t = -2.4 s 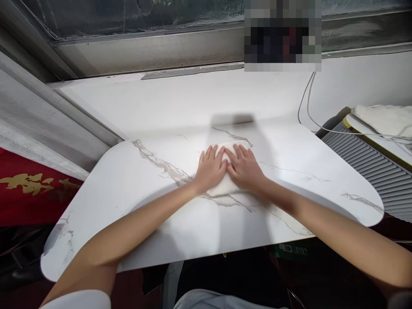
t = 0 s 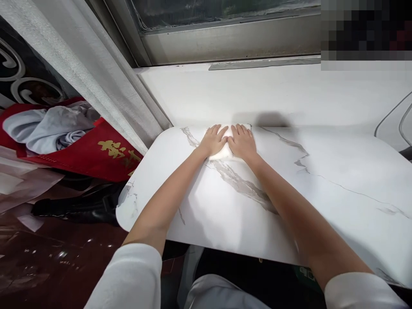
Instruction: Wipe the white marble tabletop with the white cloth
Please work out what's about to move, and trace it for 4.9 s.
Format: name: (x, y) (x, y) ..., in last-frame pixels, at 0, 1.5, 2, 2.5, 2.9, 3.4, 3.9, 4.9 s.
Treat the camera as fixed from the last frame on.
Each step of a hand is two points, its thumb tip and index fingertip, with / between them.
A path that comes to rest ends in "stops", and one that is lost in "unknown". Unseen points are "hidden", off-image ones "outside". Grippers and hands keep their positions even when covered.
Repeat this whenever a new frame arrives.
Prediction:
white folded cloth: (227, 143) (198, 140) (178, 142) (164, 182) (166, 210) (203, 145) (215, 140) (252, 214)
left hand: (225, 137)/(226, 128) (194, 133)/(197, 126) (172, 135)/(177, 128) (161, 174)/(163, 160) (165, 203)/(165, 184) (200, 138)/(200, 130) (213, 133)/(212, 127) (252, 211)/(252, 186)
right hand: (231, 137)/(232, 127) (196, 136)/(199, 128) (174, 139)/(178, 129) (162, 177)/(165, 161) (165, 209)/(167, 186) (204, 139)/(202, 131) (218, 135)/(217, 126) (257, 211)/(252, 186)

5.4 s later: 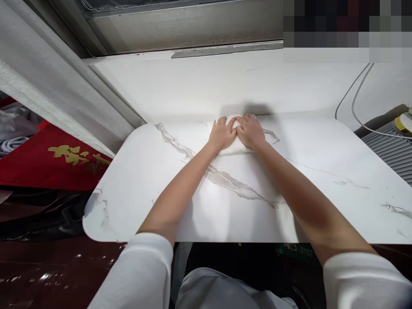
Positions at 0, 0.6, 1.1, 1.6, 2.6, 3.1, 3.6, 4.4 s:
white folded cloth: (236, 136) (245, 152) (276, 217) (272, 165) (290, 155) (368, 241) (349, 175) (312, 132)
left hand: (233, 129)/(234, 119) (245, 144)/(244, 132) (282, 217)/(277, 187) (276, 158)/(275, 143) (294, 149)/(289, 135) (380, 245)/(373, 204) (353, 170)/(347, 150) (316, 125)/(315, 114)
right hand: (239, 126)/(235, 119) (249, 142)/(246, 131) (284, 207)/(277, 182) (278, 153)/(273, 140) (295, 145)/(290, 134) (375, 235)/(368, 201) (353, 161)/(344, 147) (319, 119)/(315, 111)

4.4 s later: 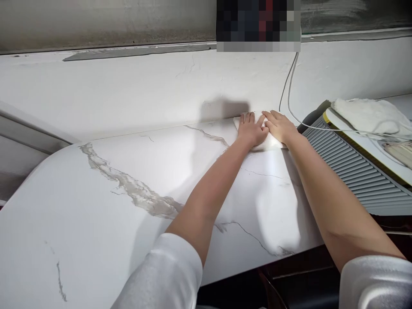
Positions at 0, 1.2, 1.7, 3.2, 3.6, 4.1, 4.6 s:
white folded cloth: (263, 133) (258, 222) (218, 145) (174, 186) (163, 147) (156, 176) (115, 271)
left hand: (263, 127)/(262, 116) (260, 218)/(255, 185) (214, 132)/(216, 124) (167, 177)/(172, 159) (154, 138)/(160, 127) (147, 170)/(154, 154) (97, 262)/(116, 225)
right hand: (265, 120)/(263, 112) (261, 211)/(261, 184) (221, 135)/(221, 126) (173, 178)/(175, 158) (162, 139)/(164, 128) (154, 171)/(159, 152) (108, 276)/(119, 223)

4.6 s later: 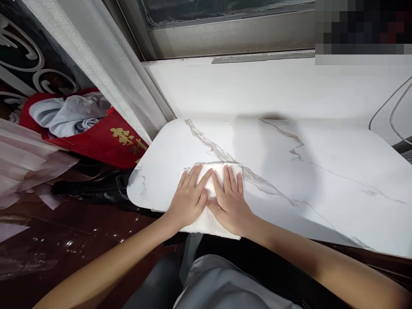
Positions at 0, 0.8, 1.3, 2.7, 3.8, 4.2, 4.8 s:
white folded cloth: (210, 198) (196, 131) (175, 141) (241, 135) (277, 182) (283, 137) (292, 154)
left hand: (203, 188)/(211, 172) (193, 123)/(198, 117) (171, 136)/(177, 129) (238, 128)/(239, 120) (279, 176)/(278, 159) (283, 127)/(283, 120) (295, 146)/(292, 135)
right hand: (208, 199)/(212, 172) (197, 124)/(201, 117) (174, 138)/(180, 128) (245, 127)/(240, 121) (288, 173)/(280, 159) (288, 127)/(282, 121) (298, 146)/(293, 135)

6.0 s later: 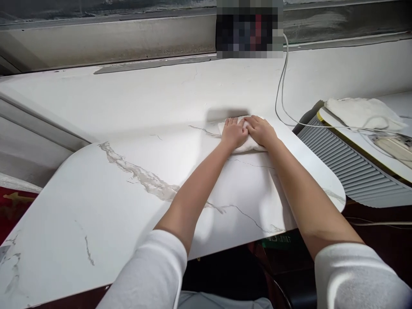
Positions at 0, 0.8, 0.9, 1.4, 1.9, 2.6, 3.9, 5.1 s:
white folded cloth: (245, 136) (293, 188) (306, 201) (293, 160) (259, 130) (267, 193) (225, 140) (190, 154)
left hand: (245, 128)/(244, 120) (297, 186)/(288, 162) (313, 200)/(302, 174) (293, 155)/(292, 141) (258, 122)/(258, 114) (271, 190)/(268, 168) (222, 131)/(222, 123) (184, 145)/(189, 136)
right hand: (249, 125)/(243, 119) (296, 178)/(287, 161) (311, 192)/(300, 172) (294, 149)/(292, 139) (260, 118)/(257, 113) (271, 182)/(268, 164) (225, 133)/(225, 123) (189, 147)/(191, 135)

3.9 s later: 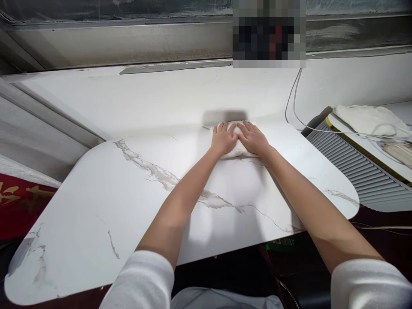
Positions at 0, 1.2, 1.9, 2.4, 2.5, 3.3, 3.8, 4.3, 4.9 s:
white folded cloth: (237, 141) (203, 153) (197, 169) (189, 225) (184, 213) (173, 147) (149, 213) (126, 192) (122, 154)
left hand: (235, 132)/(235, 125) (199, 145)/(203, 136) (193, 161)/(194, 149) (182, 218)/(184, 195) (180, 205)/(180, 184) (168, 140)/(172, 131) (138, 205)/(148, 184) (115, 187)/(123, 171) (113, 146)/(123, 139)
right hand: (238, 134)/(237, 125) (204, 147)/(204, 136) (199, 161)/(198, 148) (189, 223)/(186, 195) (185, 210)/(183, 184) (174, 141)/(173, 131) (148, 213)/(146, 188) (121, 183)/(125, 168) (118, 146)/(124, 137)

